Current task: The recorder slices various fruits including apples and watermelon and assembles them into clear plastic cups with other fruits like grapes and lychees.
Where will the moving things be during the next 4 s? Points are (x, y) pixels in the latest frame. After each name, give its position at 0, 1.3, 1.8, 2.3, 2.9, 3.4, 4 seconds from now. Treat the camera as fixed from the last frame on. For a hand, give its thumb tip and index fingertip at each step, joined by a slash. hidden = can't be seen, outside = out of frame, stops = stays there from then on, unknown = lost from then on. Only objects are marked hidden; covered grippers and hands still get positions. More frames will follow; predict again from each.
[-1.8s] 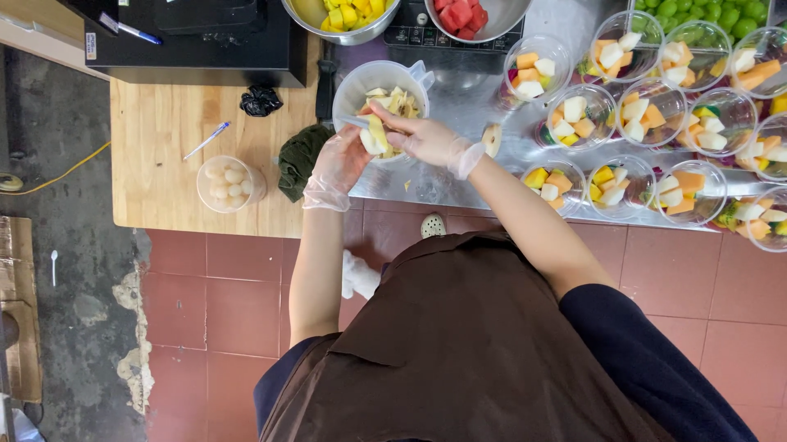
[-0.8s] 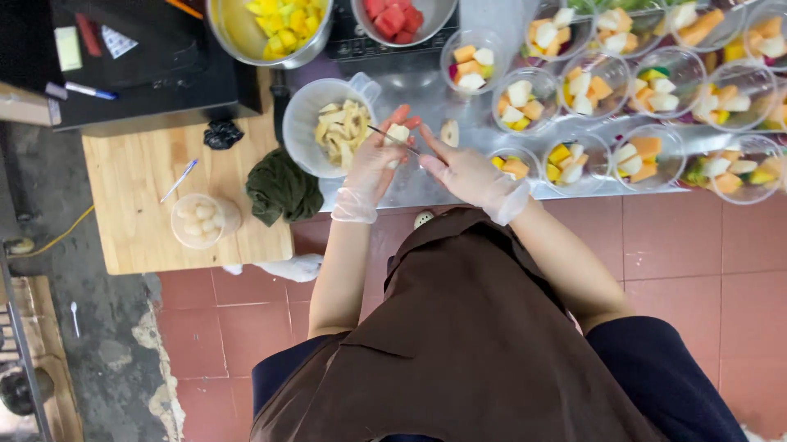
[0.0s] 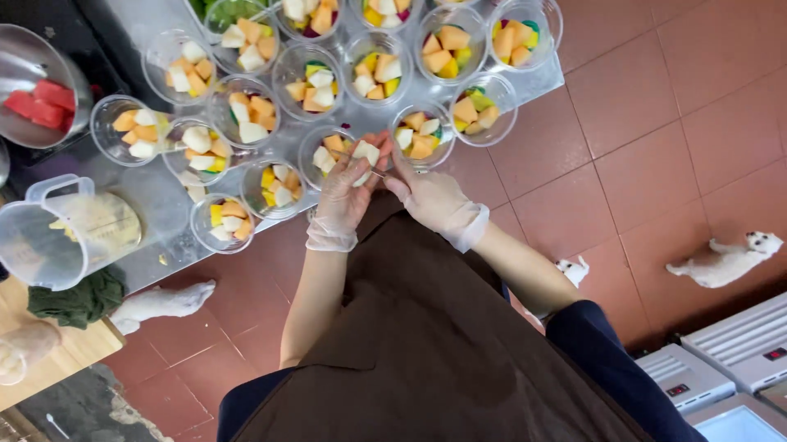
yellow-handled knife: (386, 176) hidden (492, 89) (548, 103) (559, 117) (557, 122) (551, 125)
pale apple wedge: (364, 160) (464, 67) (474, 55) hidden hidden hidden hidden
left hand: (369, 165)/(375, 141) (440, 22)/(483, 39) (468, 51)/(470, 38) (475, 60)/(481, 42) (478, 59)/(471, 48) (476, 77)/(474, 59) (474, 83)/(480, 60)
right hand: (390, 186)/(391, 151) (487, 106)/(495, 81) (493, 91)/(483, 81) (560, 106)/(529, 112) (569, 126)/(544, 122) (566, 132)/(541, 129) (560, 137)/(536, 134)

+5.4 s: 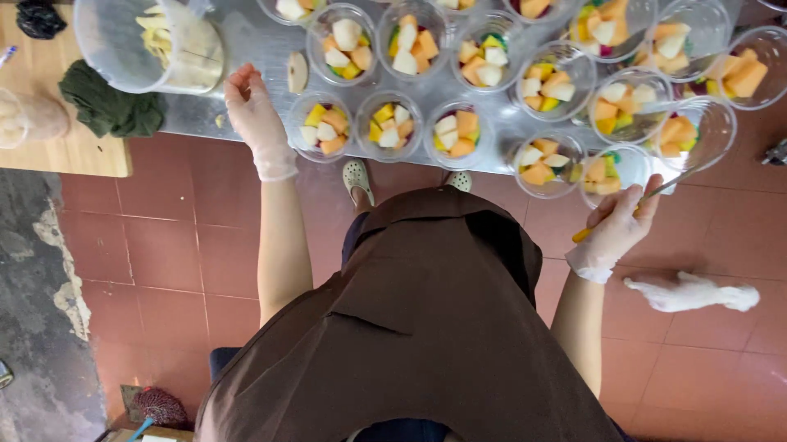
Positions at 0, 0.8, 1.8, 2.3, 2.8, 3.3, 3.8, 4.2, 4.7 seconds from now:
yellow-handled knife: (639, 199) (190, 132) (124, 83) (91, 59) (99, 50) (54, 42) (32, 69) (65, 75) (75, 44)
pale apple wedge: (296, 72) (179, 127) (123, 62) (101, 57) (106, 50) (88, 51) (44, 65) (61, 60) (82, 64)
left hand: (257, 76)/(254, 67) (152, 114)/(170, 97) (94, 57)/(91, 37) (46, 33)/(97, 20) (89, 45)/(94, 35) (67, 48)/(76, 38) (11, 62)/(30, 32) outside (19, 26)/outside
right hand: (637, 188)/(660, 175) (183, 140)/(191, 115) (119, 79)/(119, 67) (118, 83)/(89, 42) (98, 64)/(110, 20) (71, 65)/(51, 17) (21, 79)/(35, 47) (84, 95)/(43, 40) (106, 75)/(76, 33)

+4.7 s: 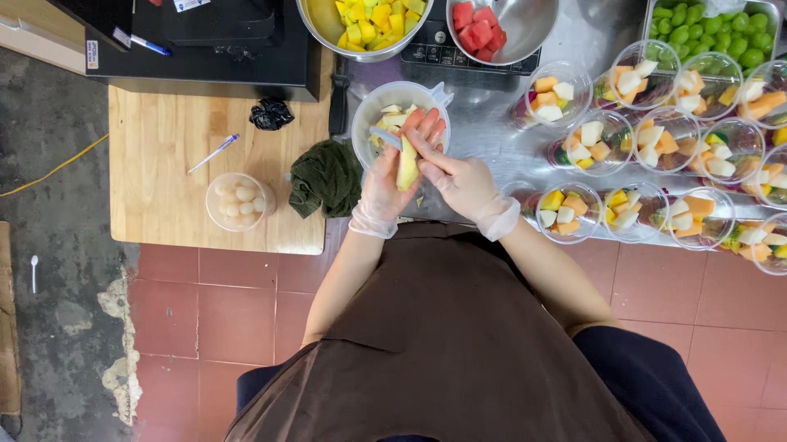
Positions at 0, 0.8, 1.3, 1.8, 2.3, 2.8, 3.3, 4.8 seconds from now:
yellow-handled knife: (403, 146) (419, 127) (387, 157) (382, 150) (382, 138) (412, 172) (430, 190) outside
pale apple wedge: (407, 163) (365, 135) (380, 137) (382, 146) (382, 148) (344, 151) (424, 170) hidden
left hand: (387, 135)/(419, 109) (353, 124)/(372, 118) (358, 122)/(374, 114) (357, 129)/(381, 119) (363, 131)/(384, 112) (335, 144)/(341, 124) (424, 192)/(427, 146) (702, 85)/(695, 79)
right hand: (421, 172)/(412, 138) (424, 141)/(406, 112) (386, 167)/(390, 123) (400, 169)/(389, 137) (401, 163)/(391, 126) (405, 157)/(398, 178) (439, 199)/(438, 173) outside/(771, 300)

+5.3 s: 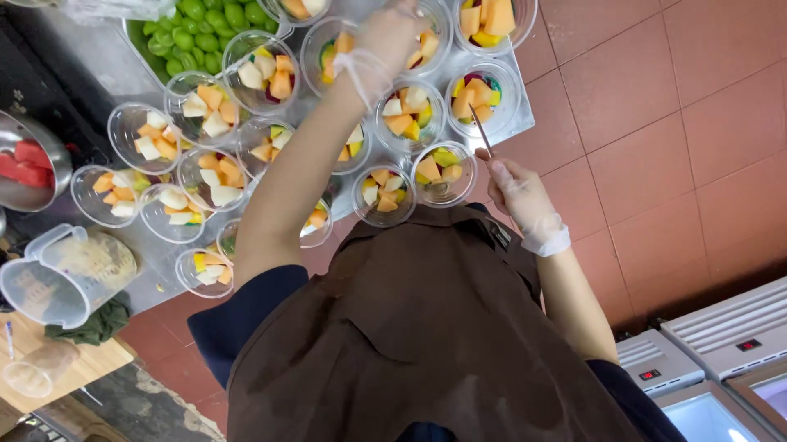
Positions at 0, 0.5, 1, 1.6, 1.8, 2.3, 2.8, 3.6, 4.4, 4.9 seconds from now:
yellow-handled knife: (492, 153) (504, 142) (515, 135) (504, 124) (507, 118) (517, 131) (422, 108) (195, 192) (204, 181) (204, 181)
clear cup of peeled lychees: (37, 371) (37, 371) (37, 371) (37, 371) (37, 371) (37, 371) (37, 371) (37, 371) (167, 321) (204, 228)
right hand: (498, 160)/(482, 153) (508, 154)/(490, 150) (513, 147)/(493, 145) (498, 140)/(480, 138) (500, 139)/(481, 137) (487, 146)/(471, 141) (358, 194)/(356, 182) (154, 287)/(156, 263) (220, 285)/(233, 274) (322, 254)/(331, 237)

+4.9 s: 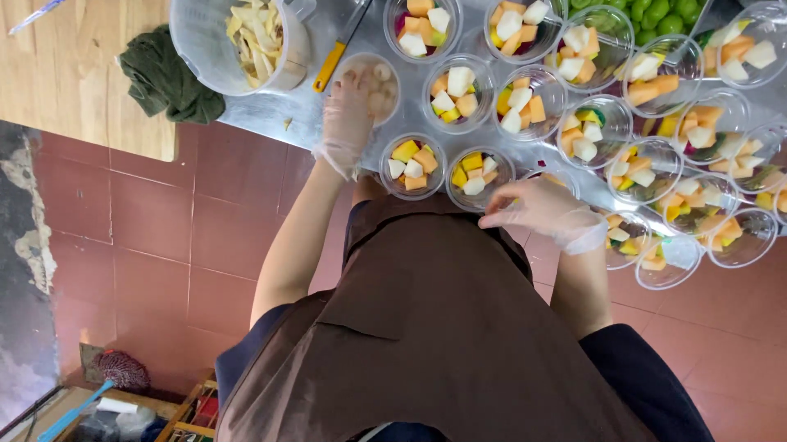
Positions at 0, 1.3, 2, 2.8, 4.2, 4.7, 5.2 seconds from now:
peeled lychee: hidden hidden hidden hidden hidden (490, 72) (522, 55)
left hand: (368, 108)/(357, 70) (428, 33)/(425, 23) (400, 85)/(398, 74) (381, 92)/(372, 75) (366, 124)/(354, 104) (485, 84)/(488, 56) (534, 113)/(535, 94)
right hand: (485, 215)/(494, 207) (478, 164)/(471, 160) (485, 152)/(475, 156) (478, 128)/(476, 125) (413, 181)/(420, 176) (492, 173)/(484, 172) (534, 186)/(522, 184)

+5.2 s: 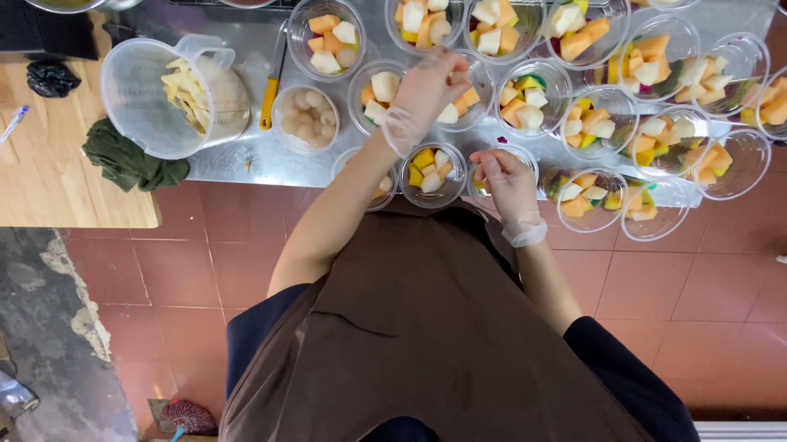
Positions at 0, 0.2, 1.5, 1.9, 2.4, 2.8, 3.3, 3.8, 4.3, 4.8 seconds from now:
left hand: (464, 86)/(459, 68) (449, 101)/(453, 89) (426, 181)/(424, 165) (440, 188)/(440, 172) (312, 123)/(293, 100) (315, 118)/(295, 100) (300, 117)/(287, 103) (341, 100)/(339, 91) (510, 88)/(506, 74) (349, 102)/(344, 84)
right hand: (486, 158)/(475, 159) (479, 122)/(478, 117) (464, 116)/(465, 113) (471, 138)/(467, 138) (476, 143)/(471, 142) (467, 149)/(463, 147) (468, 148)/(464, 146) (353, 115)/(343, 95) (531, 16)/(543, 0) (555, 83)/(548, 78)

